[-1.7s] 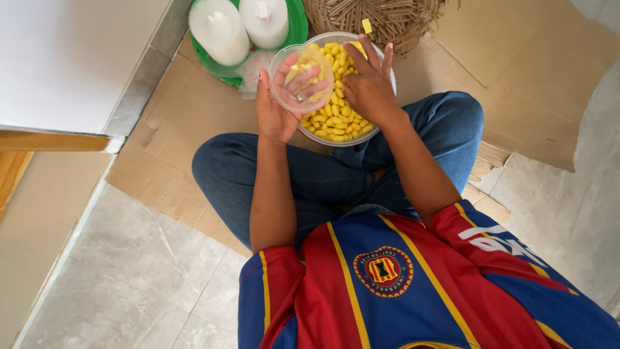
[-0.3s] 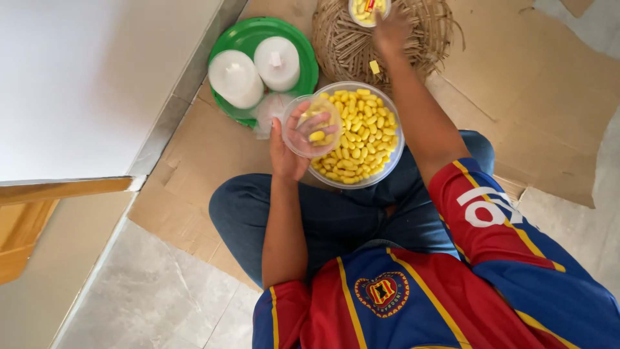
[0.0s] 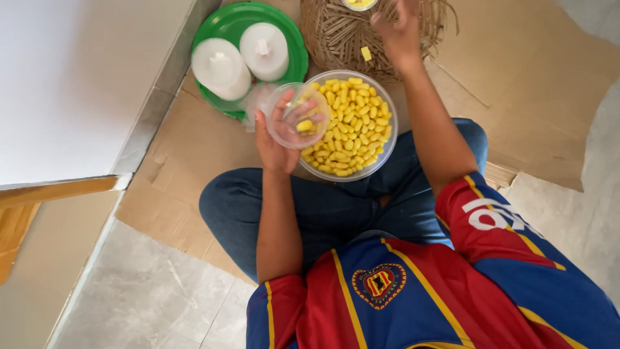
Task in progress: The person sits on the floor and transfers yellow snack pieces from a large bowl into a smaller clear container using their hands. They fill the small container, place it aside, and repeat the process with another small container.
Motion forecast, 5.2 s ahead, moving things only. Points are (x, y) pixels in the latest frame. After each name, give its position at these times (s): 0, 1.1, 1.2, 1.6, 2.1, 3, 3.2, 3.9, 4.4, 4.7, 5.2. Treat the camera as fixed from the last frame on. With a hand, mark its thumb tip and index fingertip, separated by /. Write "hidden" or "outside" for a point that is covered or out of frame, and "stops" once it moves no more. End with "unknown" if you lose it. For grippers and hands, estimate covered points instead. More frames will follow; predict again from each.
small clear plastic container: (297, 115) (283, 116) (282, 116) (283, 116) (284, 119) (318, 132) (318, 132) (309, 130) (296, 125) (298, 124) (293, 124)
yellow snack piece: (304, 125) (294, 127) (294, 127) (294, 127) (294, 130) (321, 147) (320, 147) (313, 146) (304, 141) stops
yellow snack piece: hidden hidden hidden hidden hidden (325, 136) (328, 138) (322, 133) (311, 127) (312, 127) (306, 124)
left hand: (258, 112)/(292, 93) (241, 121)/(278, 94) (241, 122)/(278, 94) (242, 121)/(278, 93) (243, 123)/(279, 97) (281, 119)/(321, 107) (281, 119)/(320, 109) (271, 123)/(310, 109) (256, 124)/(296, 103) (257, 124)/(297, 103) (251, 125)/(288, 102)
right hand: (371, 24)/(372, 10) (340, 132)/(337, 131) (326, 145)/(324, 142) (310, 152)/(309, 145) (329, 149)/(331, 148) (328, 130)/(328, 126) (334, 131)/(320, 128) (368, 102)/(363, 96) (385, 128)/(382, 122) (368, 134)/(367, 128) (329, 138)/(325, 130)

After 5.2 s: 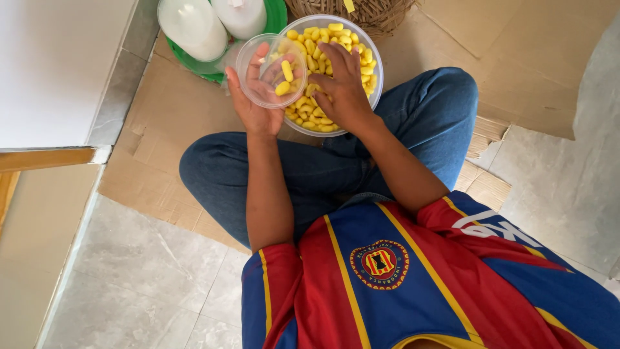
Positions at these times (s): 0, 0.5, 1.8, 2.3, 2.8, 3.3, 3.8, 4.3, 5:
small clear plastic container: (272, 71) (270, 70) (285, 73) (283, 73) (277, 70) stops
left hand: (226, 72)/(266, 47) (224, 73)/(262, 47) (240, 68)/(278, 48) (240, 68)/(278, 48) (232, 71)/(271, 48) stops
right hand: (313, 89)/(309, 81) (297, 88)/(302, 75) (297, 88)/(279, 90) (303, 86)/(282, 91) (412, 26)/outside (374, 67)/(381, 43) (358, 73)/(359, 61) (313, 94)/(310, 89) (327, 69)/(332, 66)

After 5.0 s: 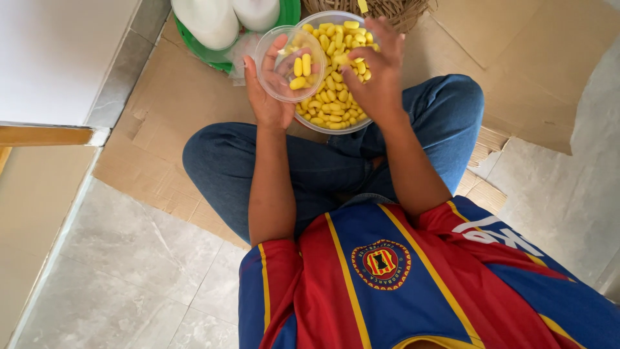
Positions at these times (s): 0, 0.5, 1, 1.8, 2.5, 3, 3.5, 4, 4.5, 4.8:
yellow snack piece: (342, 59) (292, 80) (285, 83) (284, 85) (282, 83) (284, 84) stops
right hand: (343, 67)/(349, 64) (298, 83)/(300, 79) (289, 74)/(284, 83) (284, 75)/(282, 87) (388, 64)/(383, 54) (383, 84)/(378, 81) (366, 94)/(365, 90) (347, 97)/(341, 96) (345, 95)/(350, 95) (339, 59)/(348, 50)

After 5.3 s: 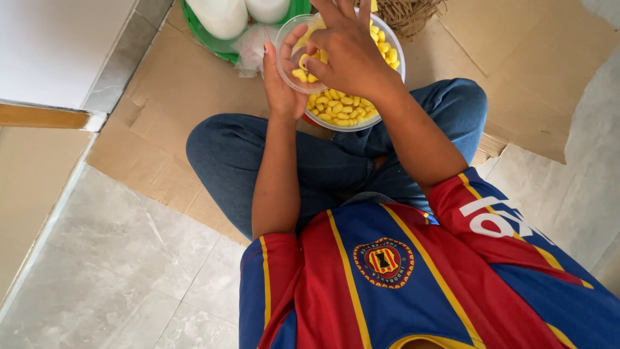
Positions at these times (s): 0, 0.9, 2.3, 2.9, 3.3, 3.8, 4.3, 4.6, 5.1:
small clear plastic container: (310, 54) (308, 55) (303, 58) (304, 60) (299, 61) (301, 60) (307, 59) (308, 60) (314, 61)
yellow snack piece: hidden hidden hidden hidden hidden hidden hidden (348, 38) (321, 40)
right hand: (305, 55)/(315, 60) (311, 56)/(306, 56) (385, 58)/(396, 35) (362, 81)/(383, 46) (372, 77)/(386, 45) (366, 55)/(366, 36) (335, 36)/(345, 38) (338, 38)/(345, 42) (321, 42)/(323, 40)

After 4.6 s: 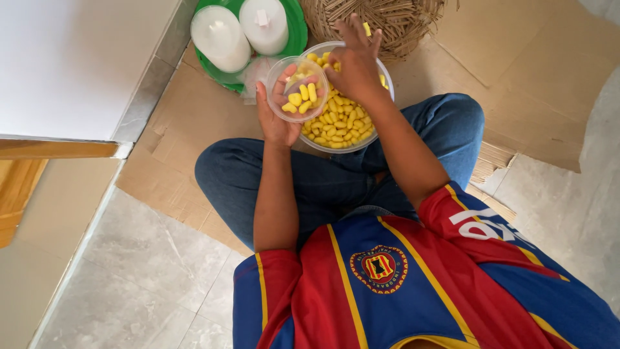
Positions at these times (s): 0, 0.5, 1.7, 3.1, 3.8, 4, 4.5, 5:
yellow snack piece: (335, 66) (305, 72) (300, 80) stops
right hand: (327, 67)/(332, 70) (305, 74)/(306, 72) (302, 72)/(310, 72) (378, 84)/(378, 73) (369, 64)/(364, 56) (353, 71)/(344, 62) (350, 70)/(344, 70) (302, 76)/(303, 78)

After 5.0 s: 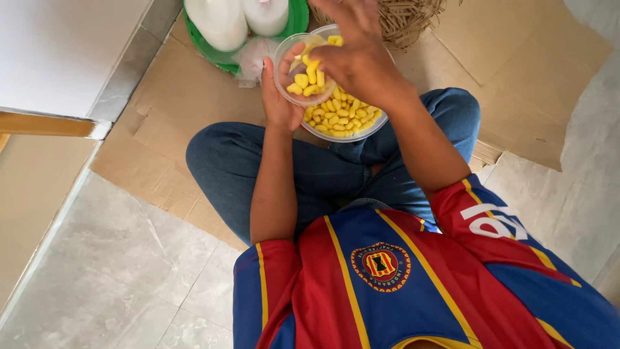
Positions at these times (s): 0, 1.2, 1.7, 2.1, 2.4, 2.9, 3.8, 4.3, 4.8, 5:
yellow snack piece: (315, 62) (289, 73) stops
yellow snack piece: hidden hidden hidden hidden hidden hidden (307, 66) (294, 69) stops
right hand: (314, 56)/(315, 58) (324, 53)/(298, 57) (388, 78)/(384, 68) (381, 90)/(378, 79) (372, 91)/(369, 82) (338, 80)/(334, 67) (309, 73)/(310, 57) (294, 77)/(288, 62) (310, 70)/(305, 72) (306, 73)/(296, 75)

